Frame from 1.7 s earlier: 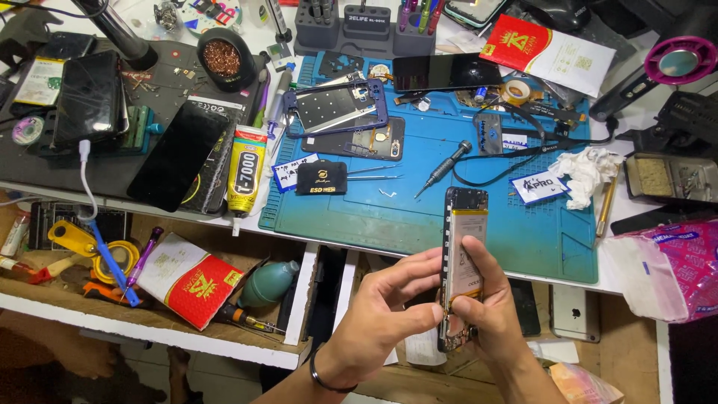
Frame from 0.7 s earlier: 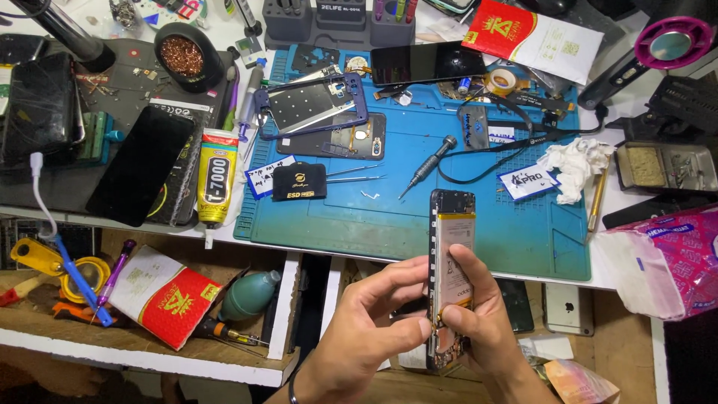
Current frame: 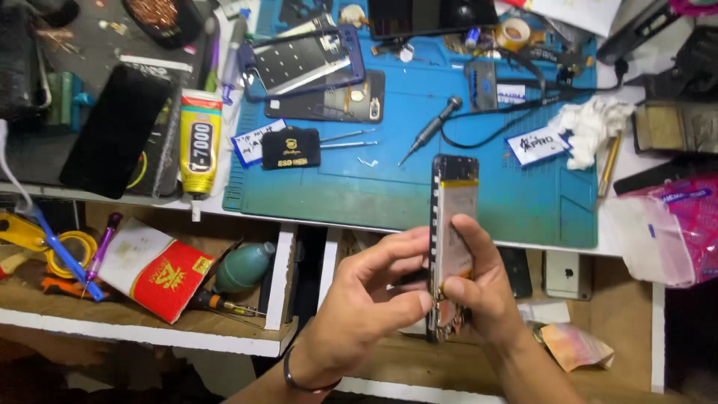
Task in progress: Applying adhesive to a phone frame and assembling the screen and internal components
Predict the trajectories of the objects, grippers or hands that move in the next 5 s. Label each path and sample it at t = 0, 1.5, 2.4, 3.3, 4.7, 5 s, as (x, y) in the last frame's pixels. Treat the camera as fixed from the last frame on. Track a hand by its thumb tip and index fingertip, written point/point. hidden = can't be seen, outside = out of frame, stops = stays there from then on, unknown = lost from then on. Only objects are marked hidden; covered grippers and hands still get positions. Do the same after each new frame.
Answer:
opened phone with exposed battery: (453, 247) (451, 262) (451, 265) (455, 269) (455, 273) (454, 275)
left hand: (430, 305)/(434, 246) (429, 318)/(434, 254) (429, 310)/(434, 255) (426, 312)/(434, 270) (428, 319)/(437, 274) (425, 323)/(435, 276)
right hand: (451, 289)/(459, 228) (452, 293)/(456, 230) (449, 298)/(458, 239) (449, 303)/(458, 249) stops

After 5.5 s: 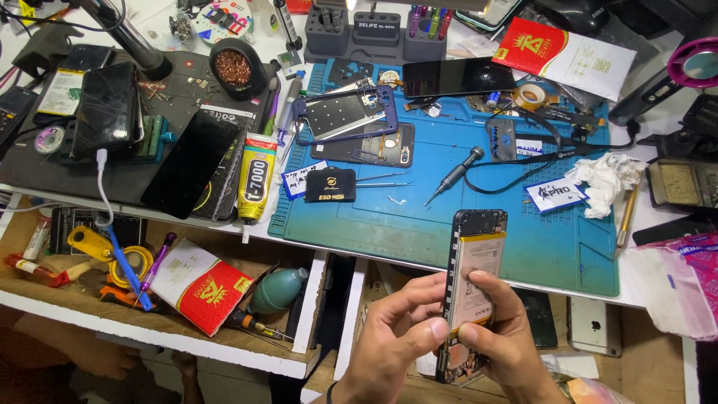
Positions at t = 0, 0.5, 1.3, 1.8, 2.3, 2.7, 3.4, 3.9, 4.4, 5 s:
left hand: (443, 325)/(455, 292) (444, 325)/(457, 294) (443, 329)/(451, 298) (448, 332)/(462, 295) (446, 320)/(459, 283) (453, 325)/(460, 280) (457, 332)/(460, 282) (454, 334)/(458, 289) (449, 329)/(455, 292) (450, 329)/(455, 295)
right hand: (466, 328)/(474, 278) (464, 333)/(474, 283) (461, 332)/(470, 280) (474, 334)/(479, 271) (478, 319)/(479, 256) (479, 317)/(479, 255) (475, 321)/(475, 261) (473, 323)/(473, 263) (472, 328)/(473, 268) (470, 330)/(472, 271)

